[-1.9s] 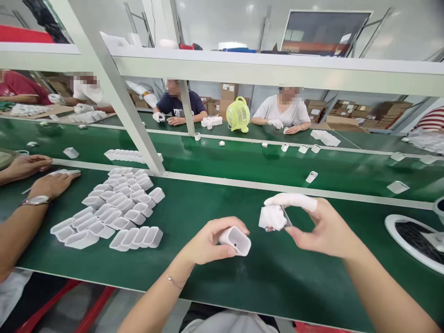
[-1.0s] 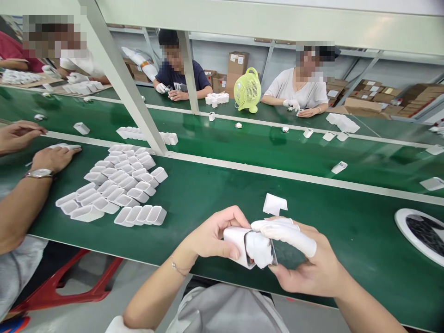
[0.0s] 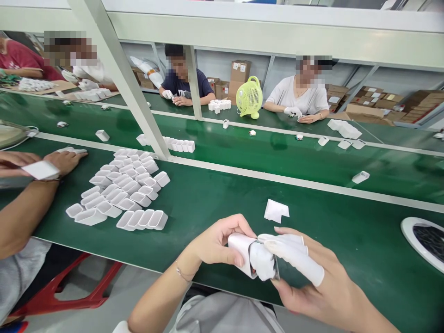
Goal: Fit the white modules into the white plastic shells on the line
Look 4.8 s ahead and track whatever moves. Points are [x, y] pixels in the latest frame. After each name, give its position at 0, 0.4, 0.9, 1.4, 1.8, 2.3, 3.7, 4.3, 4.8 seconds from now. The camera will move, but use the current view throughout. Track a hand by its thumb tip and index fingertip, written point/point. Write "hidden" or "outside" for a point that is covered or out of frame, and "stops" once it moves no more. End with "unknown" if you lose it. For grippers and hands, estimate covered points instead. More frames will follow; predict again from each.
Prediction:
white plastic shell: [243, 253] [245, 249] [242, 234] [244, 235] [246, 233] [248, 222] [292, 165] [307, 164] [307, 164]
white module with circuit board: [264, 260] [255, 252] [243, 233] [244, 236] [248, 235] [253, 220] [292, 165] [309, 164] [309, 164]
long row of white plastic shells: [158, 142] [158, 142] [158, 142] [158, 142] [158, 142] [158, 142] [158, 142] [234, 147] [211, 188]
left hand: [244, 266]/[250, 239] [244, 253]/[250, 235] [238, 224]/[244, 221] [243, 227]/[244, 230] [244, 224]/[244, 226] [250, 215]/[249, 215] [236, 170]/[238, 165] [237, 159]/[237, 152] [202, 193]/[208, 177]
right hand: [276, 270]/[267, 246] [263, 268]/[255, 238] [251, 244]/[253, 215] [246, 245]/[241, 235] [255, 246]/[248, 227] [253, 230]/[249, 218] [279, 161]/[290, 151] [244, 158]/[248, 156] [211, 198]/[215, 183]

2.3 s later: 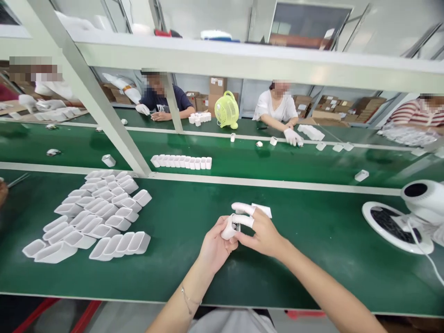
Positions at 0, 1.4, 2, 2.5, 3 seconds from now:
white plastic shell: [230, 228] [270, 170] [281, 168] stops
white module with circuit board: [234, 227] [270, 169] [283, 167] stops
long row of white plastic shells: [173, 161] [173, 161] [214, 159] [194, 201] [195, 207]
left hand: [231, 221]/[231, 221] [216, 180]/[219, 175] [219, 169]/[219, 162] [185, 207]/[191, 190] [212, 165]/[212, 162]
right hand: [234, 236]/[230, 224] [258, 167]/[266, 158] [226, 167]/[230, 165] [195, 211]/[199, 194] [209, 165]/[212, 164]

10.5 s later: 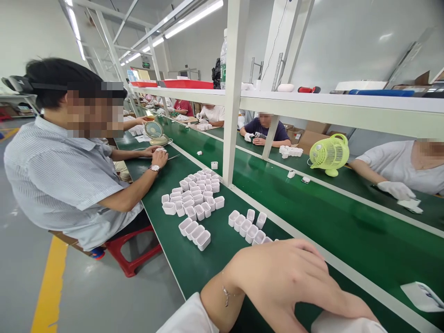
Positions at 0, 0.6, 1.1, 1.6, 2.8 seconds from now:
white plastic shell: [343, 324] [348, 310] [332, 265] [347, 276] [349, 285]
left hand: outside outside/[339, 293] outside/[336, 263] outside/[350, 269] [338, 284]/[365, 267]

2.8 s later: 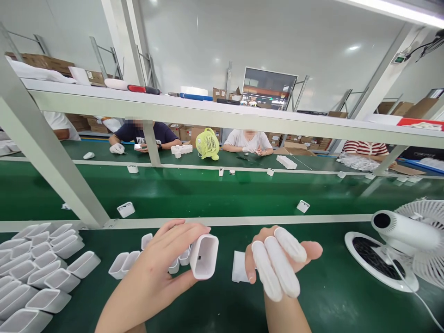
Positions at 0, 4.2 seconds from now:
right hand: [320, 241]/[297, 271] [159, 204]/[166, 206]

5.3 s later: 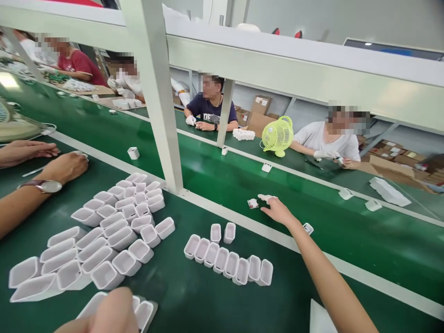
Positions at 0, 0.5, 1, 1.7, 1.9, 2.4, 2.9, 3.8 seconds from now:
white plastic shell: hidden hidden [238, 226] [320, 304] [317, 306] [320, 307] [328, 303] [306, 273]
white module with circuit board: [253, 203] [263, 207] [312, 223] hidden hidden hidden hidden hidden
right hand: [260, 207]/[261, 203] [265, 211]/[263, 203] [312, 233]/[313, 222] unknown

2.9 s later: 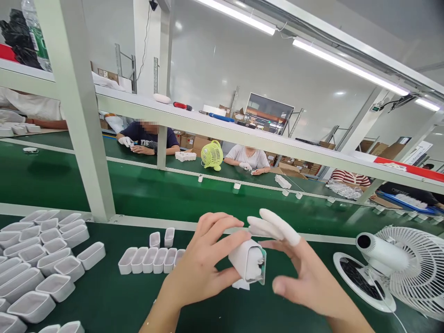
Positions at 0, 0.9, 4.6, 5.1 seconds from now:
white plastic shell: [246, 259] [236, 248] [288, 214] [288, 214]
white module with circuit board: [257, 265] [240, 248] [289, 212] [289, 212]
left hand: [239, 254]/[250, 239] [247, 268]/[249, 233] unknown
right hand: [265, 281]/[261, 219] [254, 303]/[244, 244] [264, 235]/[276, 226] [266, 236]/[273, 229]

